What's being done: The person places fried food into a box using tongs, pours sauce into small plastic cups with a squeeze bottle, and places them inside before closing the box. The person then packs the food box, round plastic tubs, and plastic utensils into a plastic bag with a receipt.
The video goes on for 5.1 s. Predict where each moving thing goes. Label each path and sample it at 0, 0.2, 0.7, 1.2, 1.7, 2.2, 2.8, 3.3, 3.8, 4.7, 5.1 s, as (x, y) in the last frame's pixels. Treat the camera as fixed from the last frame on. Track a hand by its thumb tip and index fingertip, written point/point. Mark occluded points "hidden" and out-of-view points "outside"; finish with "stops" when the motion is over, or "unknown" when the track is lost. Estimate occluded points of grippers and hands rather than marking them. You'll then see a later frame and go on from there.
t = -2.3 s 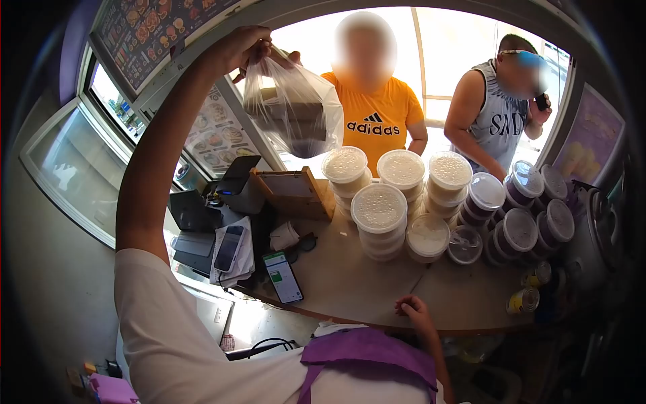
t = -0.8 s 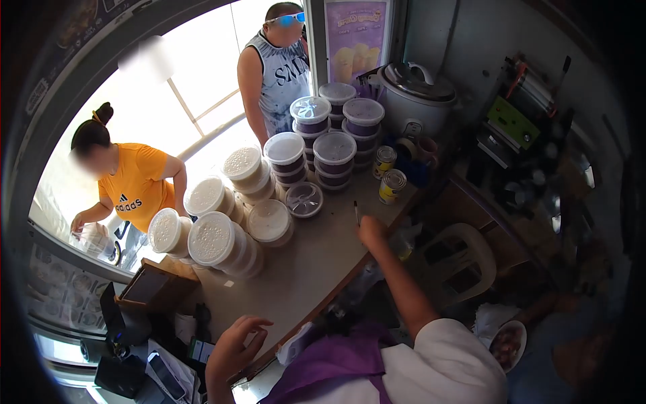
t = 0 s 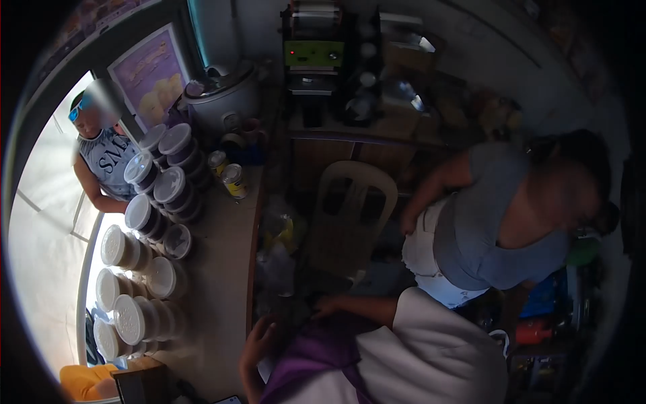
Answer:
foil-lined cardboard food box: hidden (451, 112) (451, 112) (451, 112) (451, 112) (451, 112) (451, 112) (451, 112) (451, 112) (449, 116) (455, 126)
dark-handled knife: hidden hidden hidden hidden hidden hidden hidden hidden hidden (559, 198) (542, 142)
left hand: (274, 326)/(276, 318) (290, 312)/(294, 306) (316, 326)/(318, 320) (307, 270)/(311, 259) (293, 244)/(290, 239) (312, 240)/(312, 236) (336, 210)/(337, 209) (460, 129)/(459, 121) (424, 111)/(417, 105) (442, 120)/(440, 119) (449, 130)/(442, 124)
right hand: (310, 320)/(311, 310) (331, 303)/(336, 294) (346, 289)/(352, 284) (328, 258)/(330, 262) (412, 243)/(411, 243) (454, 247)/(449, 242) (456, 240)/(454, 238) (503, 164)/(504, 163) (532, 231)/(536, 237) (552, 201)/(557, 200) (543, 141)/(543, 140)

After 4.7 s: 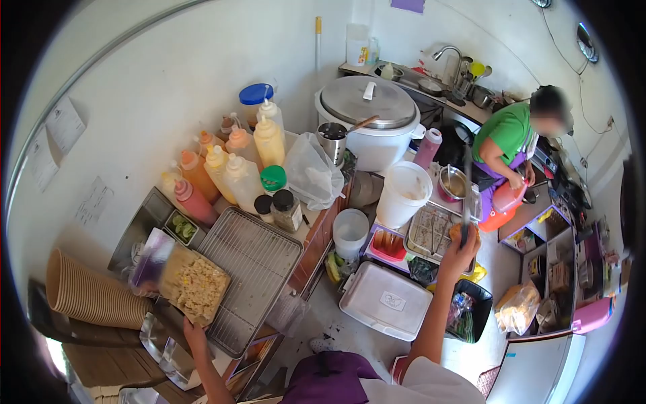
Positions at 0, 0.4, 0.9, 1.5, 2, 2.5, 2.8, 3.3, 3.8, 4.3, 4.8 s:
foil-lined cardboard food box: (192, 284) (212, 291) (218, 292) (219, 286) (219, 286) (220, 286) (234, 280) (236, 281) (236, 283) (231, 283) (231, 285)
metal tongs: (435, 233) (435, 233) (435, 233) (441, 234) (478, 245) (466, 247) (399, 245) (250, 268) (266, 268) (457, 249) (482, 241)
breaded fried cutlet: (464, 238) (464, 238) (464, 238) (464, 238) (466, 235) (464, 238) (386, 247) (246, 276) stops
dark-handled knife: (466, 202) (352, 120) (350, 127) (350, 127) (350, 127) (350, 127) (350, 127) (350, 127) (350, 127) hidden hidden
left hand: (194, 319)/(191, 310) (213, 327)/(200, 317) (211, 320)/(199, 312) (226, 304)/(212, 300) (223, 298)/(212, 297) (212, 311)/(208, 308) (228, 311)/(224, 306) (233, 313)/(223, 308) (233, 310)/(225, 305) (225, 312)/(220, 305) (224, 314)/(219, 307)
right hand: (460, 237)/(471, 224) (353, 118)/(352, 115) (377, 161)/(385, 145) (442, 241)/(452, 241) (482, 256)/(484, 256) (469, 258)/(470, 262) (416, 263)/(411, 267) (263, 278)/(267, 280) (280, 278)/(287, 272) (457, 262)/(460, 264) (485, 251)/(485, 258)

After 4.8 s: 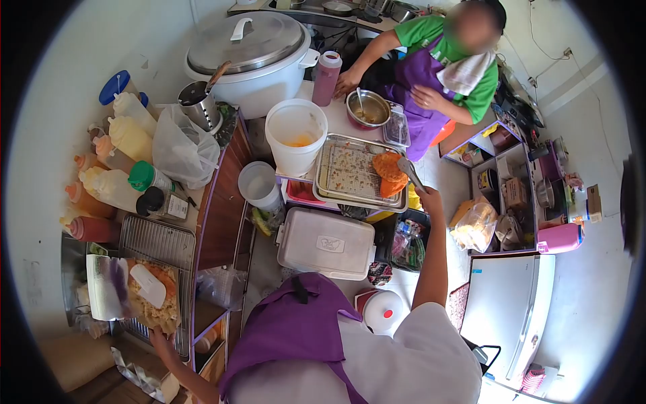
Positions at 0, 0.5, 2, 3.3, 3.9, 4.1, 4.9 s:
metal tongs: (411, 175) (406, 172) (316, 199) hidden hidden hidden hidden
breaded fried cutlet: (389, 166) (388, 166) (296, 191) (156, 307) stops
paper receipt: (147, 285) (147, 285) (144, 297) hidden (241, 339) (241, 339) (248, 333)
left hand: (157, 326)/(153, 319) (157, 326)/(154, 319) (139, 324)/(119, 315) (243, 338)/(241, 328) (284, 339)/(279, 336) (266, 327)/(262, 324) (257, 333)/(254, 330)
right hand: (416, 188)/(417, 195) (410, 184)/(414, 185) (342, 220)/(335, 219) (376, 193)/(380, 186) (328, 253)/(325, 246) (313, 324)/(298, 314) (297, 320)/(286, 304)

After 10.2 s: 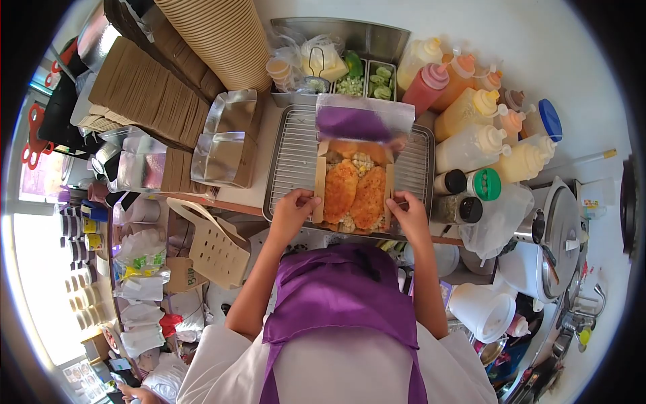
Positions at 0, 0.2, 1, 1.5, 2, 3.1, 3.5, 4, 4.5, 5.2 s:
foil-lined cardboard food box: (353, 189) (354, 190) (355, 199) (355, 200) (353, 199) (355, 202) (355, 201) (342, 174) stops
left hand: (317, 200)/(313, 194) (317, 213)/(311, 190) (319, 229)/(322, 210) (319, 170)/(321, 156) (311, 232)/(314, 222) (314, 233)/(313, 230) (315, 234)/(311, 223) (210, 206)/(207, 193) (161, 266)/(158, 260) (120, 268)/(120, 266)
right hand: (389, 200)/(391, 196) (387, 213)/(392, 191) (387, 233)/(386, 218) (407, 181)/(403, 166) (390, 237)/(389, 226) (386, 240)/(390, 242) (388, 238)/(392, 237) (382, 234)/(396, 211) (335, 232)/(345, 213) (160, 256)/(159, 255)

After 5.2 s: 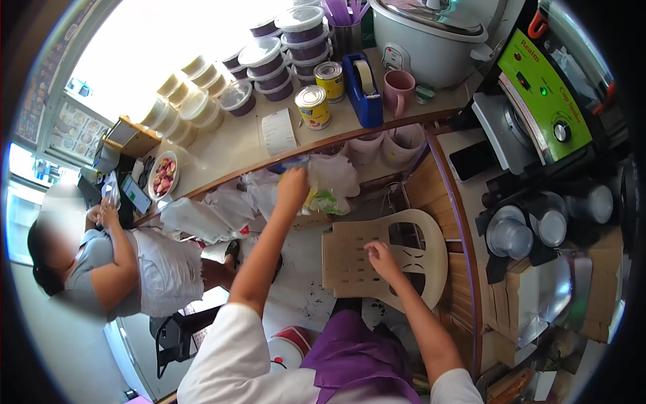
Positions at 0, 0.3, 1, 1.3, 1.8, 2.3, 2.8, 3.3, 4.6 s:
left hand: (303, 180)/(304, 175) (322, 189)/(315, 176) (310, 179)/(308, 178) (295, 176)/(292, 171) (311, 187)/(312, 187) (321, 205)/(329, 191) (320, 202)/(322, 178) (314, 199)/(321, 172) (309, 194)/(311, 181)
right hand: (369, 253)/(367, 247) (337, 218)/(346, 199) (338, 226)/(347, 213) (356, 234)/(362, 218) (362, 212)/(368, 198) (340, 199)/(336, 196) (345, 199)/(339, 192) (337, 193)/(335, 187) (335, 186)/(337, 176)

